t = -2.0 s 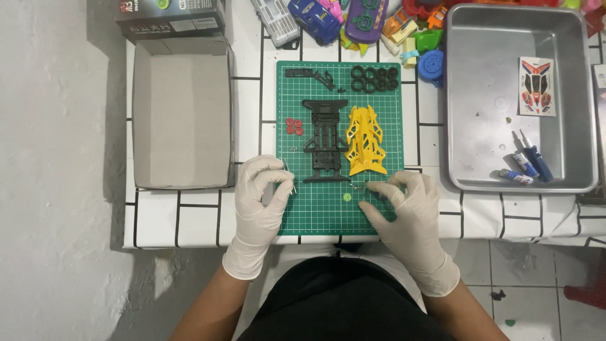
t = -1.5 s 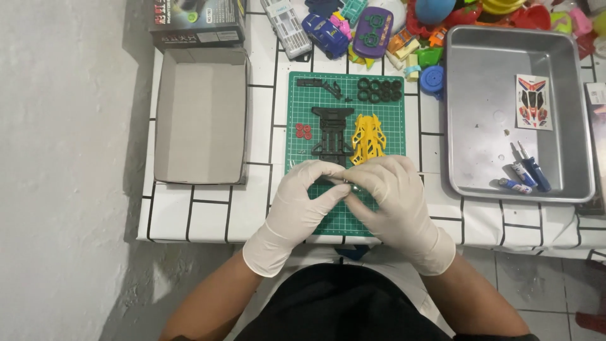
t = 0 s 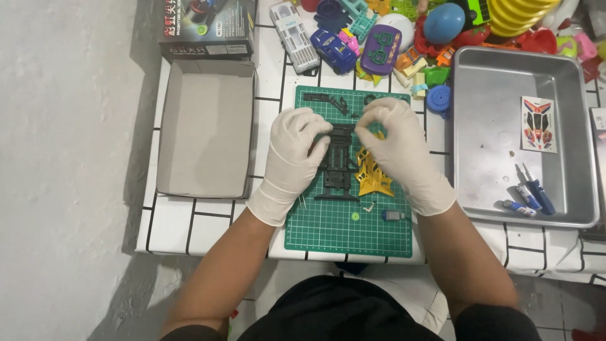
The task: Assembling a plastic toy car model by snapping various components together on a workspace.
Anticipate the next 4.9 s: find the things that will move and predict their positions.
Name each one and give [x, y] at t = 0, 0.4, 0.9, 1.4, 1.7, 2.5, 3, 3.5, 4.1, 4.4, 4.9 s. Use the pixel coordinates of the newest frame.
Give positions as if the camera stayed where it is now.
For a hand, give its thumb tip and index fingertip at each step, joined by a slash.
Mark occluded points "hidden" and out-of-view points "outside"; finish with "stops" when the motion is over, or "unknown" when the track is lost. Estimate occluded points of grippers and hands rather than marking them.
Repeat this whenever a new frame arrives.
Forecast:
tiny black plastic switch piece: [354, 116] [354, 116] [354, 116] [354, 116] [354, 116] [354, 116] [354, 116] [354, 116] [355, 115] [352, 117] [335, 135]
left hand: [330, 137]/[331, 131] [329, 155]/[326, 135] [329, 154]/[327, 135] [328, 154]/[328, 138] [329, 155]/[329, 139] [330, 154]/[331, 140] [331, 155]/[331, 138] [330, 148]/[329, 134] [330, 145]/[328, 130] [333, 141]/[330, 126] [334, 136]/[331, 133]
right hand: [361, 126]/[360, 128] [346, 142]/[348, 143] [343, 142]/[347, 143] [343, 140]/[347, 142] [345, 141]/[347, 141] [346, 143]/[347, 141] [377, 122]/[371, 115] [372, 115]/[361, 112] [358, 113]/[358, 109] [356, 115]/[353, 116] [336, 141]/[333, 130]

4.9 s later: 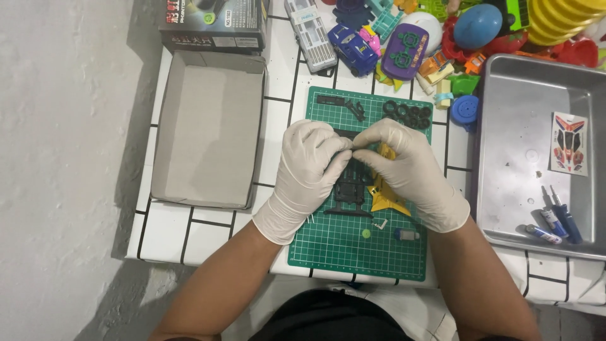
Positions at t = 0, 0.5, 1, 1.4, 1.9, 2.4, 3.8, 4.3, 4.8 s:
tiny black plastic switch piece: [351, 147] [355, 143] [369, 140] [365, 146] [367, 145] [362, 150] [356, 150] [352, 149] [351, 148]
left hand: [352, 149]/[348, 146] [349, 147]/[352, 141] [346, 161]/[333, 124] [346, 157]/[337, 125] [350, 159]/[344, 123] [345, 148]/[344, 119] [345, 149]/[342, 118] stops
right hand: [353, 154]/[351, 143] [360, 148]/[359, 142] [376, 144]/[371, 141] [373, 150]/[371, 146] [373, 150]/[368, 148] [368, 154]/[367, 152] [364, 153]/[362, 152] [360, 150]/[359, 149] [359, 150]/[358, 149]

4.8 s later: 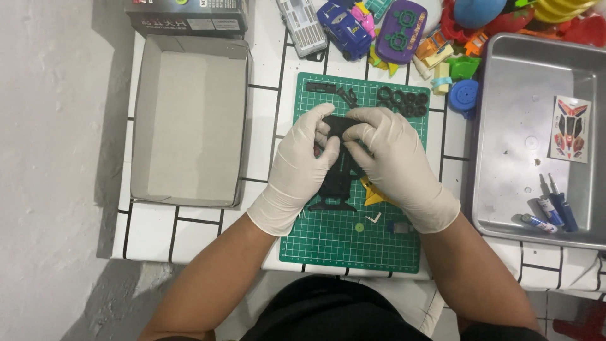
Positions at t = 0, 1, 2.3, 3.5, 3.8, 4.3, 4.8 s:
left hand: [334, 140]/[330, 108] [333, 141]/[328, 121] [333, 140]/[334, 128] [331, 140]/[334, 131] [332, 140]/[335, 130] [330, 137]/[333, 129] [318, 111]/[315, 87]
right hand: [352, 141]/[351, 141] [351, 151]/[349, 140] [349, 151]/[344, 143] [348, 148]/[343, 139] [348, 148]/[343, 139] [358, 140]/[351, 131] [389, 117]/[383, 107]

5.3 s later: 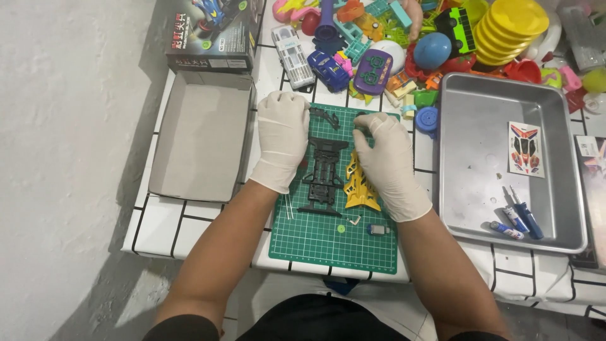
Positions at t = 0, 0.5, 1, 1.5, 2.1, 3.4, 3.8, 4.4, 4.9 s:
flat black plastic cover plate: [311, 111] [328, 134] [326, 126] [328, 133] [326, 141] [326, 148] stops
left hand: [307, 111]/[308, 111] [320, 127]/[327, 122] [325, 130]/[326, 120] [319, 131]/[320, 109] [316, 141]/[320, 130] [316, 155]/[318, 148] stops
right hand: [360, 131]/[355, 121] [344, 135]/[339, 127] [335, 136]/[342, 120] [338, 139]/[336, 130] [343, 149]/[337, 134] [340, 156]/[336, 147] stops

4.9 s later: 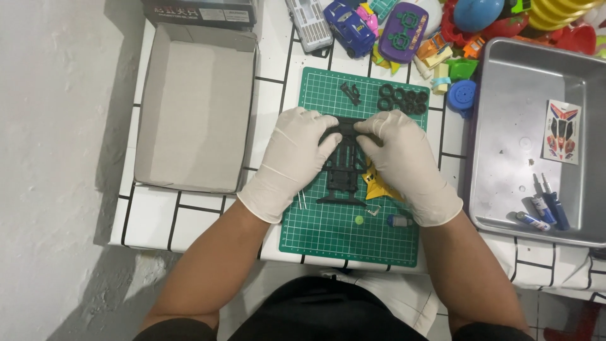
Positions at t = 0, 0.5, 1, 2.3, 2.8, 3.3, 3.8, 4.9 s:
black toy car chassis: [345, 161] [340, 158] [345, 138] [358, 134] [355, 136] [349, 140] [348, 134] [360, 141]
flat black plastic cover plate: [347, 128] [346, 125] [352, 108] [367, 118] [364, 119] [358, 111] [354, 107] [365, 112]
left hand: [338, 135]/[336, 126] [337, 129]/[330, 130] [339, 107]/[335, 99] [344, 121]/[347, 107] [344, 116]/[345, 105] [339, 112]/[337, 105] [331, 111]/[330, 102] [350, 118]/[345, 109]
right hand: [364, 138]/[357, 129] [364, 136]/[357, 128] [368, 119]/[369, 104] [377, 127]/[387, 124] [374, 128]/[384, 125] [368, 125]/[381, 115] [362, 127]/[379, 107] [374, 120]/[380, 115]

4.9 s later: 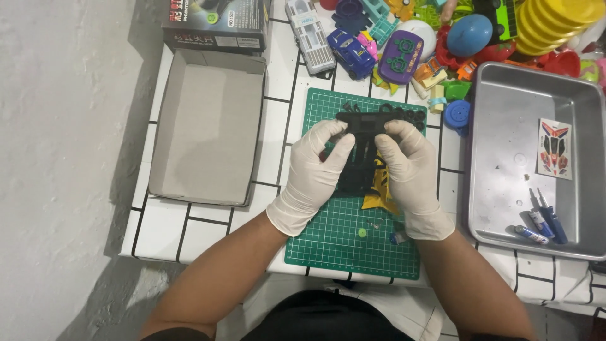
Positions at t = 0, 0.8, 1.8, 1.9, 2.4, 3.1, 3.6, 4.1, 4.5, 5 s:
black toy car chassis: [362, 154] [346, 156] [352, 162] [351, 162] [347, 170] stops
flat black plastic cover plate: [366, 128] [356, 125] [360, 130] [360, 130] [349, 139] stops
left hand: [353, 133]/[347, 125] [348, 126]/[344, 117] [346, 132]/[350, 124] [345, 131]/[349, 122] [325, 117]/[331, 100] [341, 127]/[345, 121] [344, 129]/[348, 127] [349, 130]/[353, 128] [332, 151]/[360, 127] [315, 151]/[352, 114]
right hand: [375, 135]/[380, 130] [358, 149]/[366, 105] [365, 147]/[368, 113] [364, 146]/[368, 114] [358, 152]/[356, 127] [364, 145]/[360, 127] [396, 118]/[393, 136] [423, 112]/[417, 142] [419, 112]/[417, 140] [417, 117]/[415, 146]

